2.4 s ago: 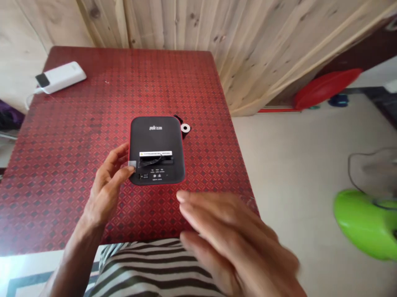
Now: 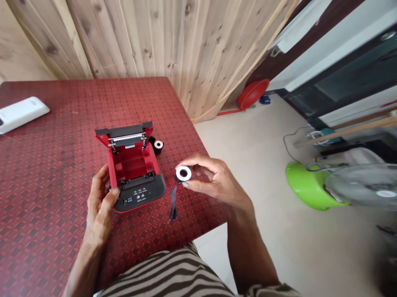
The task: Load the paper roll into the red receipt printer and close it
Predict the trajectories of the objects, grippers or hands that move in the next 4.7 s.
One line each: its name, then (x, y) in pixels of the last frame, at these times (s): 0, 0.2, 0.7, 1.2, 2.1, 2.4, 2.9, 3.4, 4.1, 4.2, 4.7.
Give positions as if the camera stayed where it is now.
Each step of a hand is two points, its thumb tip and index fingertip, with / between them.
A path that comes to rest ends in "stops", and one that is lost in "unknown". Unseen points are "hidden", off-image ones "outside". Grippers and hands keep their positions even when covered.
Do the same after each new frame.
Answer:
dark paper roll with narrow tail: (183, 174) (171, 177) (168, 178) stops
dark paper roll with wide tail: (158, 147) (158, 147) (158, 147) (184, 151) (139, 181) (135, 173) (139, 174) (136, 168) (130, 162) (130, 163) (132, 166)
left hand: (118, 185)/(113, 164) (117, 185)/(111, 164) (117, 184)/(111, 165) (119, 183)/(112, 164) (108, 201)/(100, 194) (95, 207)/(88, 202) (79, 219)/(72, 217) unknown
right hand: (178, 183)/(175, 170) (172, 183)/(166, 175) (163, 156)/(162, 142) (175, 170)/(170, 150) (130, 247)/(133, 186) (132, 216)/(128, 179) (137, 223)/(124, 181) (135, 172)/(130, 166) (134, 163)/(131, 165) (134, 162)/(131, 163) (136, 163)/(135, 169)

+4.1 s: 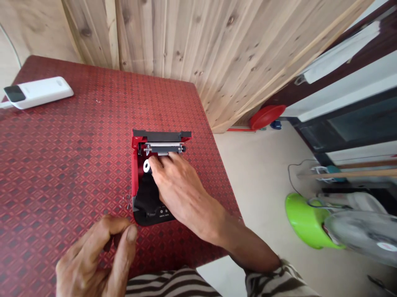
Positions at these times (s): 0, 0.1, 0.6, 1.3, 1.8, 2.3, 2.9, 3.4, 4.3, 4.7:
dark paper roll with wide tail: (152, 167) (152, 168) (151, 171) (157, 174) (157, 174) (157, 174) (157, 174) (157, 174) (150, 170) (214, 166)
left hand: (130, 227)/(130, 235) (130, 222)/(129, 232) (132, 219)/(130, 227) (138, 127)/(137, 124) (150, 179)/(138, 160) (139, 190)/(131, 166) (142, 197)/(137, 171) (135, 194)/(130, 172) (134, 184)/(133, 165) (133, 184)/(131, 165)
right hand: (157, 170)/(151, 171) (156, 169)/(150, 167) (156, 169)/(151, 174) (170, 201)/(160, 202) (171, 203)/(165, 204) (185, 212)/(183, 204) (212, 186)/(206, 183) (199, 173)/(192, 171) (153, 165)/(145, 168) (202, 176)/(204, 157)

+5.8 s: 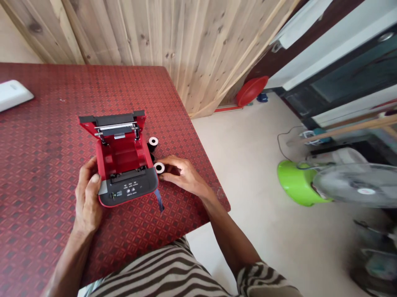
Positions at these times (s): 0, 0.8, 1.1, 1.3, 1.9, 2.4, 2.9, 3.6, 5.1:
dark paper roll with narrow tail: (159, 169) (120, 158) (123, 161) (121, 161) (122, 159) hidden hidden hidden (119, 159)
left hand: (99, 171)/(102, 158) (99, 173)/(103, 157) (99, 173)/(103, 158) (99, 173)/(103, 158) (58, 94)/(80, 109) (109, 166)/(104, 150) (110, 166)/(104, 150) (106, 183)/(100, 164) (106, 159)/(105, 145)
right hand: (159, 174)/(155, 167) (122, 157)/(120, 163) (123, 155)/(123, 162) (124, 154)/(116, 160) (130, 177)/(128, 186) (131, 188)/(131, 193) (134, 183)/(126, 185) (173, 159)/(167, 159) (122, 152)/(115, 154)

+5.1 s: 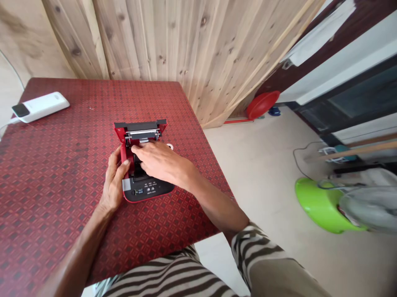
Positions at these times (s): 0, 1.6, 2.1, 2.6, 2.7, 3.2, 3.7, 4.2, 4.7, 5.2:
dark paper roll with narrow tail: (140, 161) (176, 177) stops
dark paper roll with wide tail: (169, 148) (183, 140) (146, 164) stops
left hand: (129, 160)/(126, 148) (127, 159)/(125, 148) (129, 161)/(126, 149) (129, 160)/(125, 148) (130, 160)/(126, 148) (102, 134)/(120, 135) (131, 154)/(127, 143) (133, 165)/(128, 152) (128, 182)/(123, 162) (129, 180)/(124, 162)
right hand: (142, 155)/(135, 156) (177, 148)/(172, 136) (150, 163)/(143, 166) (143, 158)/(140, 162) (141, 157)/(139, 162) (148, 189)/(146, 184) (156, 187)/(147, 186) (156, 181)/(148, 181) (188, 173)/(181, 171) (179, 171)/(171, 169)

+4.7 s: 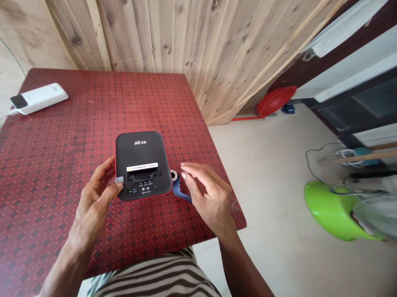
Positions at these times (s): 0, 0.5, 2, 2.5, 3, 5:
dark paper roll with narrow tail: (174, 177) (174, 177) (174, 177) (174, 177) (174, 175) (142, 162)
dark paper roll with wide tail: (141, 160) (141, 160) (180, 135) (168, 149) stops
left hand: (122, 179)/(118, 158) (123, 177)/(119, 157) (121, 173)/(118, 156) (121, 174)/(120, 155) (120, 175)/(119, 155) (118, 140)/(116, 131)
right hand: (186, 172)/(178, 171) (176, 170)/(167, 168) (177, 137)/(179, 128) (166, 155)/(165, 144) (177, 180)/(169, 171) (149, 179)/(144, 184)

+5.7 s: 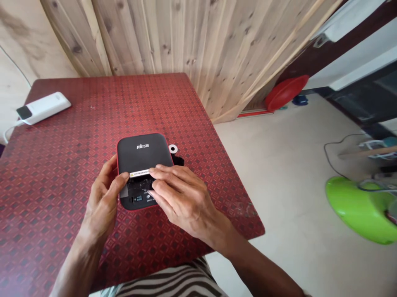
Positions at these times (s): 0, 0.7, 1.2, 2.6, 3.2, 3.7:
red and black receipt printer: (145, 169) (146, 169) (147, 168) (145, 161) stops
dark paper roll with narrow tail: (144, 166) (144, 166) (144, 166) (142, 160) (186, 188) (181, 183)
left hand: (131, 168)/(126, 152) (124, 182)/(121, 161) stops
right hand: (152, 186)/(152, 190) (187, 179)/(183, 180) (180, 175)/(174, 177) (140, 162)/(137, 158) (184, 195)/(183, 184) (191, 190)/(189, 180)

